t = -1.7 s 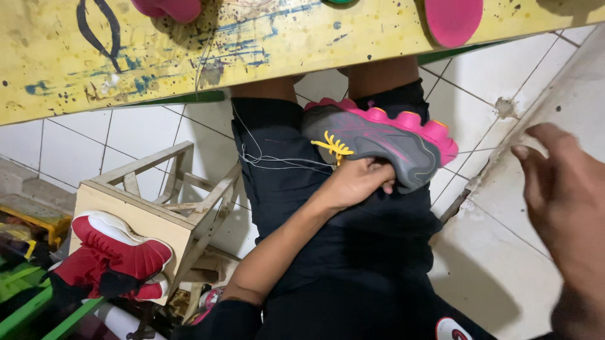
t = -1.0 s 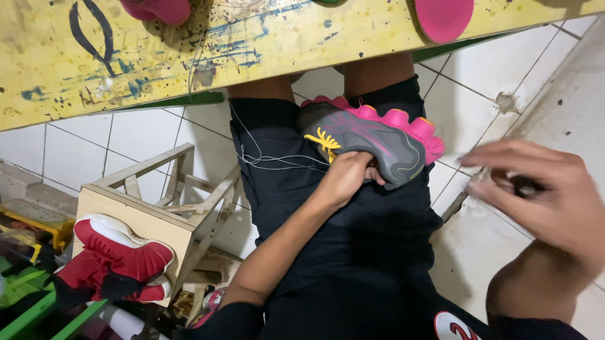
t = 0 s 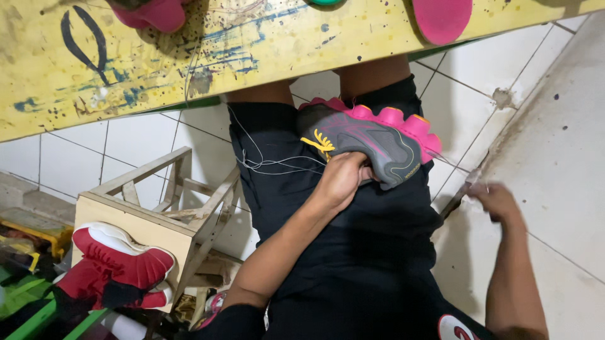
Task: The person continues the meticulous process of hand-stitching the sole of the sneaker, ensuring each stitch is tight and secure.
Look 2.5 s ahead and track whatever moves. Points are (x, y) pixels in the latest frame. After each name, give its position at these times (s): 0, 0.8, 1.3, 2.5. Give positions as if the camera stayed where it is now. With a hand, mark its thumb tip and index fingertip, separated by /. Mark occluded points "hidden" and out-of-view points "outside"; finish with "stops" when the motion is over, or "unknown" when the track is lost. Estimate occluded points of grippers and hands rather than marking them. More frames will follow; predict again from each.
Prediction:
white stitching thread: (270, 164) (281, 158) (285, 154) (276, 163)
left hand: (370, 155)/(381, 160) (378, 153)/(376, 175) (293, 187)/(300, 208) (384, 174)/(390, 169)
right hand: (464, 187)/(475, 200) (394, 170)/(449, 137) (385, 169)/(446, 182) (391, 188)/(431, 175)

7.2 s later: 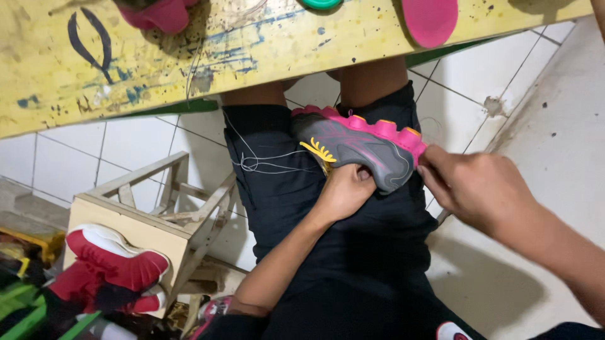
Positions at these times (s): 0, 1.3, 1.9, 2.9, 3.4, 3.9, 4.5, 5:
gray sneaker with pink sole: (361, 145) (365, 147) (368, 140) (367, 136) (362, 135) (373, 135) (367, 129) (367, 129)
left hand: (378, 175)/(373, 179) (371, 174)/(367, 178) (383, 170)/(373, 177) (368, 156)/(380, 168) (367, 153)/(379, 167) (375, 150)/(383, 155) (365, 141)/(376, 140) (371, 149)/(379, 156)
right hand: (423, 173)/(432, 159) (451, 176)/(431, 153) (450, 143)/(446, 164) (464, 194)/(493, 128) (429, 138)/(424, 129) (449, 150)/(436, 160) (433, 256)/(433, 254) (386, 173)/(430, 106)

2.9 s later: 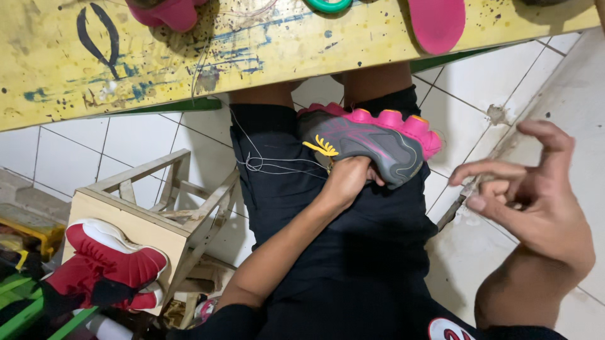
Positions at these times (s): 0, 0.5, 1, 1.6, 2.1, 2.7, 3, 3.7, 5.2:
dark-handled stitching awl: hidden hidden hidden hidden hidden hidden (470, 187) hidden (454, 170)
left hand: (371, 162)/(383, 175) (370, 159)/(381, 174) (378, 156)/(386, 162) (368, 147)/(379, 146) (375, 155)/(382, 162) (320, 194)/(322, 219) (382, 159)/(385, 165) (390, 156)/(395, 150) (374, 168)/(380, 161)
right hand: (467, 203)/(498, 139) (433, 146)/(428, 138) (452, 159)/(439, 168) (433, 264)/(433, 262) (389, 180)/(435, 115) (387, 172)/(434, 118) (431, 168)/(437, 171) (394, 182)/(436, 165) (464, 141)/(470, 135)

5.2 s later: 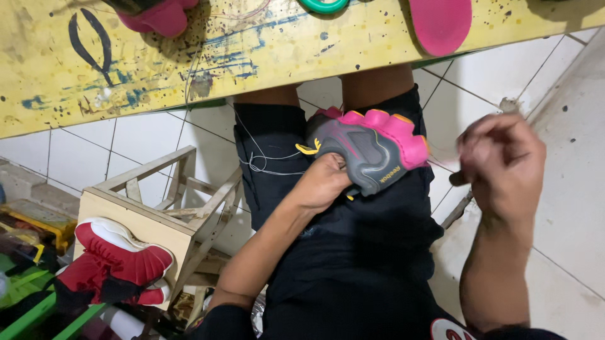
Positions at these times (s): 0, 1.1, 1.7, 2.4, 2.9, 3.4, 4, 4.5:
dark-handled stitching awl: (458, 177) (441, 202) (449, 201) (454, 174) (442, 171) (474, 155) hidden hidden
white stitching thread: (267, 164) (266, 164) (267, 163) (266, 162) (264, 160) (256, 164) (242, 167) (249, 172)
left hand: (375, 172)/(381, 164) (374, 163)/(380, 158) (378, 162)/(384, 157) (406, 170)/(413, 167) (407, 166)/(414, 163) (393, 180)/(389, 177) (367, 191)/(367, 195) (394, 177)/(404, 170)
right hand: (468, 146)/(475, 139) (423, 178)/(410, 162) (429, 179)/(413, 163) (440, 174)/(426, 137) (426, 169)/(428, 141) (449, 151)/(463, 138) (442, 144)/(450, 135) (460, 163)/(445, 153)

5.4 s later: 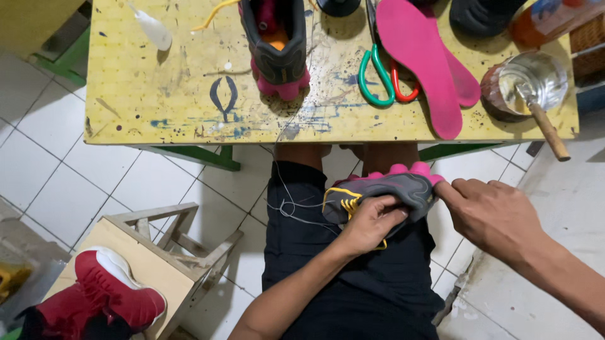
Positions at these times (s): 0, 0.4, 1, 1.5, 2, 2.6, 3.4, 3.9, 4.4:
gray sneaker with pink sole: (384, 193) (389, 188) (393, 185) (399, 180) (402, 179) (399, 181) (403, 189) (397, 187) (405, 185)
dark-handled stitching awl: hidden hidden hidden (492, 194) (477, 219) (469, 203) (464, 237) hidden hidden
white stitching thread: (293, 209) (299, 206) (302, 202) (306, 198) (312, 197) (312, 198) (314, 202) (291, 214) (323, 200)
left hand: (409, 211)/(419, 201) (408, 207)/(415, 190) (393, 190)/(402, 186) (403, 189)/(401, 196) (393, 190)/(382, 198) (396, 194)/(388, 204) (400, 200)/(395, 208) (390, 194)/(385, 206) (391, 193)/(391, 205)
right hand: (467, 196)/(447, 190) (446, 184)/(464, 191) (464, 183)/(478, 176) (508, 183)/(505, 183) (479, 205)/(458, 190) (446, 185)/(447, 169) (475, 217)/(464, 235) (414, 280)/(417, 277) (413, 213)/(423, 162)

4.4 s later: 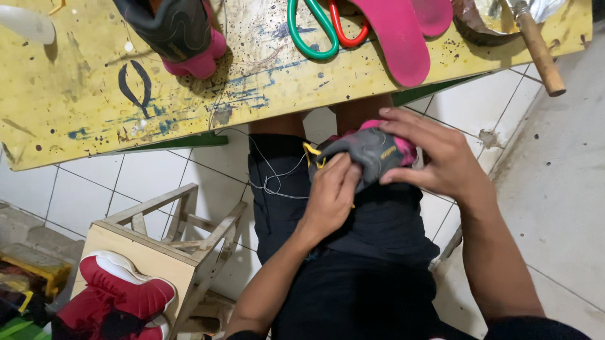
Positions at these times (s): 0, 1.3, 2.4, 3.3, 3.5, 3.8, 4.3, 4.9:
dark-handled stitching awl: hidden hidden hidden (419, 169) (448, 154) (435, 191) (437, 189) (444, 181)
white stitching thread: (278, 185) (272, 173) (274, 181) stops
left hand: (352, 165)/(356, 178) (306, 181)/(325, 196) (358, 181)/(364, 177) (353, 181)/(359, 175) (352, 183)/(358, 175) (355, 181)/(361, 174) (355, 183)/(360, 176) (370, 185)/(378, 187)
right hand: (377, 186)/(383, 124) (374, 174)/(420, 173) (371, 173)/(423, 198) (426, 144)/(438, 142) (447, 145)/(447, 125) (413, 174)/(405, 166) (413, 170)/(403, 161) (429, 176)/(415, 143)

